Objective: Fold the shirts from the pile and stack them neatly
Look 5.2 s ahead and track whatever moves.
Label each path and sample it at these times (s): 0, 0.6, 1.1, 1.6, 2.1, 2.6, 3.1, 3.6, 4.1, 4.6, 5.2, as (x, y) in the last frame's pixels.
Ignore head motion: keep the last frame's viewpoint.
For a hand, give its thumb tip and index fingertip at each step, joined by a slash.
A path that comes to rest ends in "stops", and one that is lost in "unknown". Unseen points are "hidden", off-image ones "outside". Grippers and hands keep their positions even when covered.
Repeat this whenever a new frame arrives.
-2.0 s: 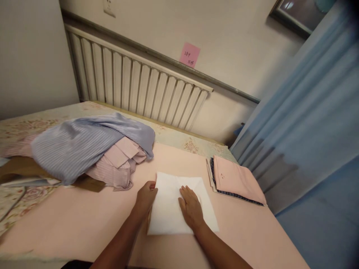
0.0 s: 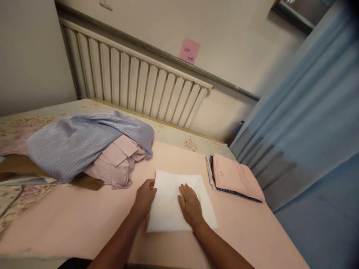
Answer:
left hand: (155, 190)/(157, 182) (177, 198)/(178, 189) (178, 201)/(177, 189) (162, 207)/(161, 193) (143, 216)/(143, 210) (149, 226)/(146, 232) (150, 225)/(145, 233) (150, 225)/(146, 234) (148, 226)/(147, 227) (148, 226)/(148, 225) (147, 224)/(145, 225)
right hand: (181, 196)/(179, 187) (183, 196)/(180, 187) (190, 201)/(190, 190) (200, 209)/(199, 196) (204, 214)/(204, 203) stops

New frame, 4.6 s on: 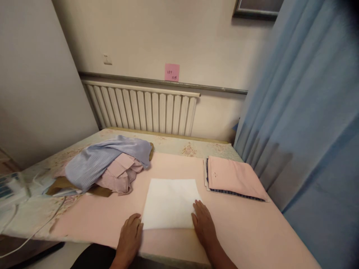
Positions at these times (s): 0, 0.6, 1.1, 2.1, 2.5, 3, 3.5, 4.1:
left hand: (141, 223)/(143, 223) (140, 221)/(141, 222) (163, 205)/(162, 196) stops
right hand: (194, 214)/(193, 204) (194, 214)/(193, 205) (195, 214)/(193, 204) (205, 207)/(203, 206) (202, 210)/(202, 213) (203, 213)/(201, 214) (201, 208)/(203, 213) (197, 193)/(198, 198)

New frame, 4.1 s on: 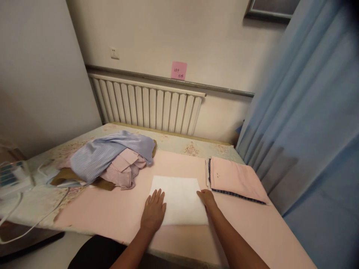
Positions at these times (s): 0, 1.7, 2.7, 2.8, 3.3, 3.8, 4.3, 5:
left hand: (163, 203)/(165, 193) (165, 204)/(165, 193) (165, 204)/(166, 193) (165, 204)/(166, 193) (165, 203)/(165, 193) (175, 190)/(175, 182) (164, 188)/(162, 180) (176, 208)/(176, 196)
right hand: (198, 192)/(199, 197) (204, 195)/(203, 199) (168, 208)/(170, 195) (172, 208)/(175, 195) (190, 209)/(193, 198) stops

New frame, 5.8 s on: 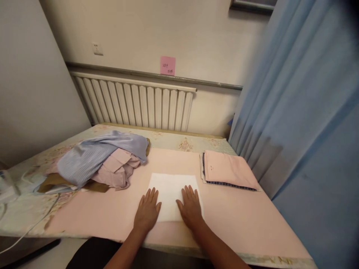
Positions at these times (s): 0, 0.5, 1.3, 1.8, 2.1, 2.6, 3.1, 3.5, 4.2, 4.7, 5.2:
right hand: (178, 200)/(181, 190) (164, 210)/(165, 197) (186, 208)/(189, 197) (164, 203)/(166, 190) (172, 189)/(173, 181) (180, 184)/(184, 177) (189, 190)/(193, 183) (192, 196)/(196, 187) (193, 197)/(196, 189) (183, 204)/(184, 194) (187, 204)/(189, 194)

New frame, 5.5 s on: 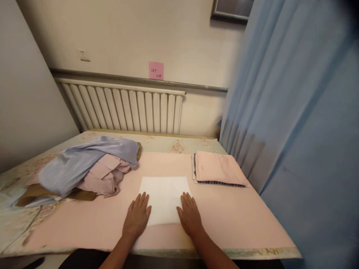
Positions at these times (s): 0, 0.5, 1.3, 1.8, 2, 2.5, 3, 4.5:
right hand: (179, 206)/(181, 197) (179, 207)/(181, 197) (180, 207)/(181, 197) (180, 207)/(181, 197) (179, 207)/(181, 197) (181, 206)/(181, 197) (170, 206)/(171, 196) (182, 210)/(184, 199)

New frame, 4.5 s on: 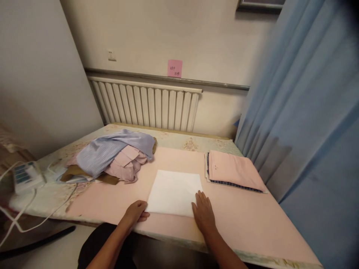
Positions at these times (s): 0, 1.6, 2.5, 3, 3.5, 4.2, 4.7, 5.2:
folded white shirt: (177, 193) (177, 189) (229, 156) (233, 164) (233, 168) stops
left hand: (148, 203)/(147, 206) (159, 186)/(161, 188) (216, 155)/(216, 148) (220, 164)/(219, 158) (219, 166)/(216, 163) (193, 180)/(189, 178) (126, 183)/(123, 185) unknown

